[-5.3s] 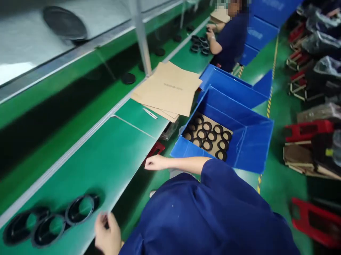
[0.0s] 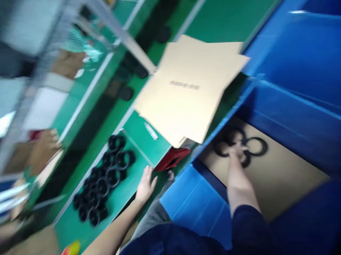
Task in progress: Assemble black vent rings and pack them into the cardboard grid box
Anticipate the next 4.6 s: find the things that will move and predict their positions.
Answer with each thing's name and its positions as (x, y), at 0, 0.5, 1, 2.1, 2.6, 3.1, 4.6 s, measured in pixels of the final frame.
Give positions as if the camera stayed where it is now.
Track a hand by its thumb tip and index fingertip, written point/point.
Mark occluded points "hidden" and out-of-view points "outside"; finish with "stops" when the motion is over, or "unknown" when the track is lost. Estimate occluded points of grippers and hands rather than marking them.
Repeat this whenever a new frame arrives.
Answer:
round black louvered vent: hidden (131, 96) (131, 96) (131, 96) (128, 106) (55, 210) outside
left hand: (156, 179)/(153, 169) (157, 183)/(157, 171) (104, 211)/(108, 200) (96, 207)/(98, 200) (91, 205)/(96, 199) unknown

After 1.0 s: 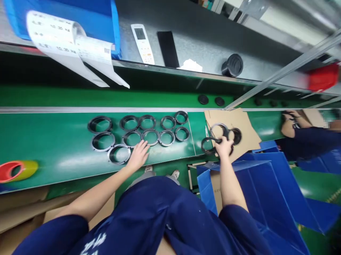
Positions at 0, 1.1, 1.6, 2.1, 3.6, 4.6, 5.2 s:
bunch of black plastic rings: (221, 139) (197, 129) stops
round black louvered vent: (203, 99) (203, 99) (196, 101) (138, 122) (87, 155) (102, 129) (100, 125)
left hand: (150, 153)/(152, 147) (141, 144)/(140, 139) (150, 141)/(148, 139) unknown
right hand: (215, 142)/(218, 138) (201, 113)/(203, 110) (199, 99)/(198, 99) (143, 129)/(142, 139) (79, 145)/(80, 149) (99, 142)/(94, 123) (85, 125)/(85, 115)

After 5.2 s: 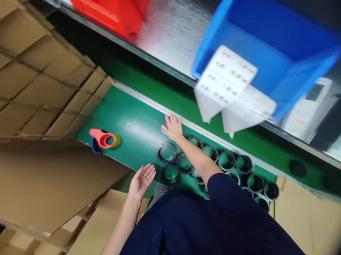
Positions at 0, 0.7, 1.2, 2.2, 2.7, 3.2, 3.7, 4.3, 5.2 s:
round black louvered vent: (297, 169) (297, 169) hidden (178, 196) (180, 198) (181, 192) (169, 186) (154, 153) (146, 201)
black plastic ring: (167, 152) (167, 152) (167, 152) (167, 152) (167, 152) (167, 152) (167, 152) (160, 171) (142, 215)
left hand: (144, 169)/(149, 166) (193, 171)/(196, 166) (203, 176)/(195, 166) (164, 201)/(177, 182) (162, 201)/(185, 191) (163, 189)/(188, 184) (162, 182)/(176, 180) (135, 189)/(139, 188) (157, 218)/(140, 201)
right hand: (161, 127)/(164, 116) (300, 168)/(294, 166) (291, 154)/(292, 159) (192, 242)/(183, 248) (198, 213)/(182, 196) (211, 204)/(190, 182) (168, 206)/(165, 175) (146, 154)/(149, 138) (162, 143)/(171, 122)

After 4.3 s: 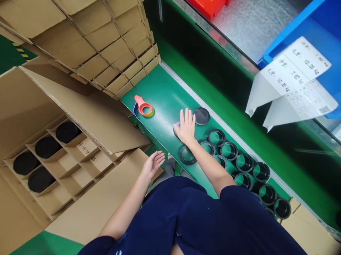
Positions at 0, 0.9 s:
round black louvered vent: (180, 130) (162, 171)
black plastic ring: (184, 144) (164, 170)
left hand: (158, 152)/(161, 153) (173, 179)/(166, 159)
right hand: (175, 126)/(181, 114) (191, 122)/(204, 107)

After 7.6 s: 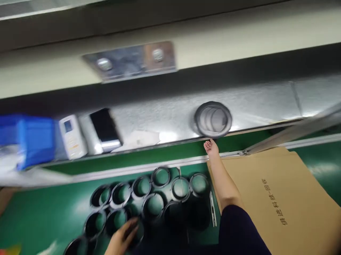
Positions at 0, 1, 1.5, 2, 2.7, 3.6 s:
round black louvered vent: hidden outside outside outside (95, 197) (83, 215)
black plastic ring: (101, 196) (101, 196) (101, 196) (101, 196) (95, 199) (84, 215)
right hand: (211, 140)/(209, 142) outside outside outside/(62, 246) (91, 212)/(94, 188) (79, 212)/(88, 203)

